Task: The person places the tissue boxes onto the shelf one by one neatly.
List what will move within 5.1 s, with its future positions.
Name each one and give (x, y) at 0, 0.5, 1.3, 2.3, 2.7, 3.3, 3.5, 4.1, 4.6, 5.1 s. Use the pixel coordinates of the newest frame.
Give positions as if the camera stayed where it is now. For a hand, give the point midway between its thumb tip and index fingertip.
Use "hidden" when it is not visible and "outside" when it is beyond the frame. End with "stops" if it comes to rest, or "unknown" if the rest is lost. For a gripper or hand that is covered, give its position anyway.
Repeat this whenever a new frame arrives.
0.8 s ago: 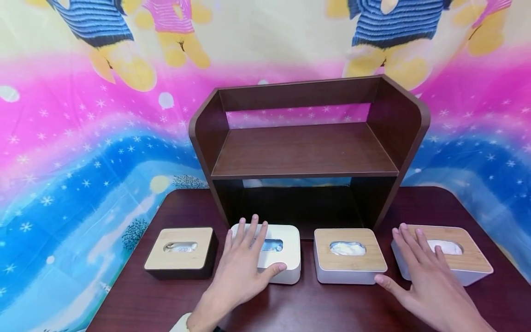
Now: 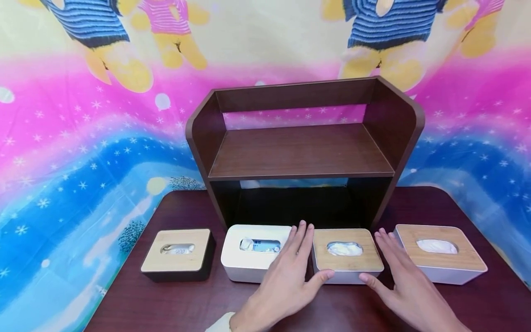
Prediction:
small white tissue box with bamboo lid: (347, 255) (347, 255) (346, 255) (344, 235) (340, 223) (337, 215) stops
left hand: (326, 248) (334, 254) (323, 259) (322, 242) (318, 229) (316, 220) (316, 219) (318, 217) (318, 212) (291, 213)
right hand: (369, 254) (368, 257) (376, 262) (376, 241) (370, 229) (366, 222) (366, 221) (364, 219) (363, 216) (342, 226)

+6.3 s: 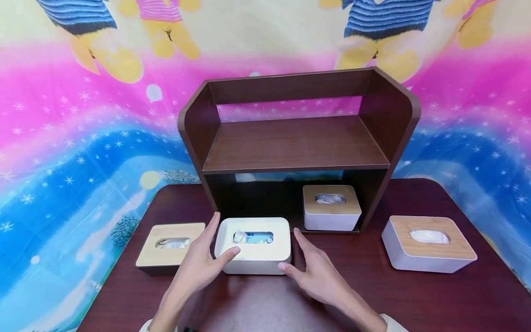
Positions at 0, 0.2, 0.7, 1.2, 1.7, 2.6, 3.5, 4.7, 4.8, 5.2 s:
cream white rounded tissue box: (253, 244) (253, 244) (253, 244) (253, 244) (254, 244) (261, 219) (262, 204) stops
left hand: (231, 230) (227, 235) (225, 244) (223, 249) (225, 247) (232, 224) (235, 208) (235, 207) (233, 207) (226, 206)

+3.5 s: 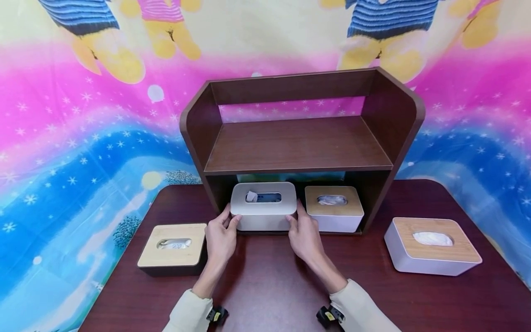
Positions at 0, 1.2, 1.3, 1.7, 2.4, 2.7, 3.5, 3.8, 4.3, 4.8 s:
black tissue box with light wood lid: (173, 248) (173, 248) (173, 248) (173, 248) (173, 248) (173, 248) (176, 249) (178, 249) (186, 253) (195, 253)
left hand: (236, 209) (236, 208) (235, 208) (228, 207) (186, 223) (166, 231) (150, 244) (154, 249) (163, 258) (168, 263)
right hand: (295, 207) (293, 205) (291, 205) (280, 211) (241, 234) (230, 239) (205, 254) (203, 255) (211, 255) (220, 253)

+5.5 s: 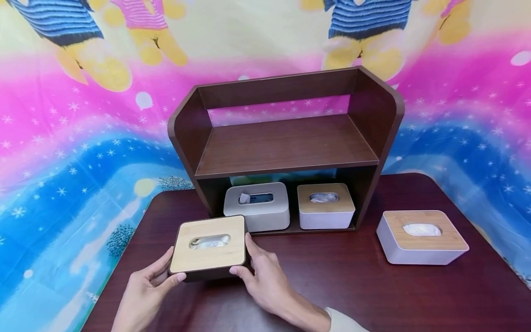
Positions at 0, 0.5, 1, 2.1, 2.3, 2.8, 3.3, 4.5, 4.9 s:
black tissue box with light wood lid: (210, 248) (229, 242) (248, 235) (243, 209) (240, 204) (234, 190) (232, 173) (239, 140) (239, 141)
left hand: (182, 260) (201, 253) (218, 246) (207, 217) (204, 212) (195, 197) (191, 177) (202, 139) (203, 141)
right hand: (241, 249) (260, 244) (279, 239) (280, 211) (279, 206) (275, 189) (273, 170) (275, 132) (274, 133)

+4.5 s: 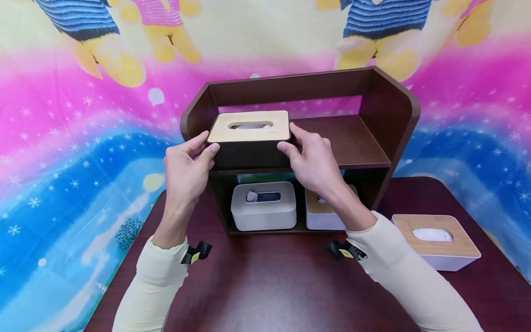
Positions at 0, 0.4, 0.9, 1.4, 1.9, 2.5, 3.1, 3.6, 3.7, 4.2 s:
left hand: (214, 136) (215, 138) (215, 140) (212, 150) (229, 186) (267, 222) (302, 228) (341, 234) (351, 237) (382, 240)
right hand: (287, 132) (286, 132) (286, 134) (291, 145) (301, 188) (321, 233) (356, 242) (389, 246) (397, 247) (440, 245)

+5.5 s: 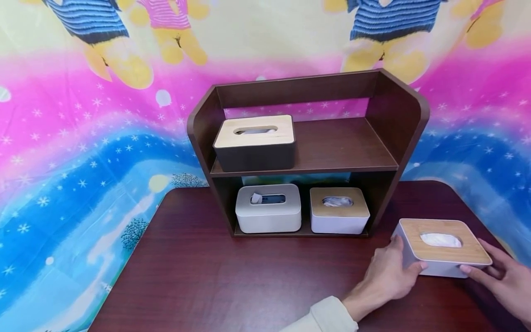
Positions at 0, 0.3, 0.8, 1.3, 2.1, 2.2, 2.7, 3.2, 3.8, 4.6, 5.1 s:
large white tissue box with bamboo lid: (441, 246) (440, 247) (438, 249) (431, 249) (384, 246) (377, 245) (342, 238) (323, 226) (328, 216) (346, 188) (357, 156)
left hand: (418, 248) (423, 252) (420, 257) (408, 251) (359, 246) (352, 245) (317, 240) (297, 229) (300, 219) (311, 185) (319, 153)
right hand: (477, 249) (481, 250) (481, 253) (478, 255) (422, 252) (414, 251) (374, 243) (354, 230) (365, 218) (393, 186) (408, 149)

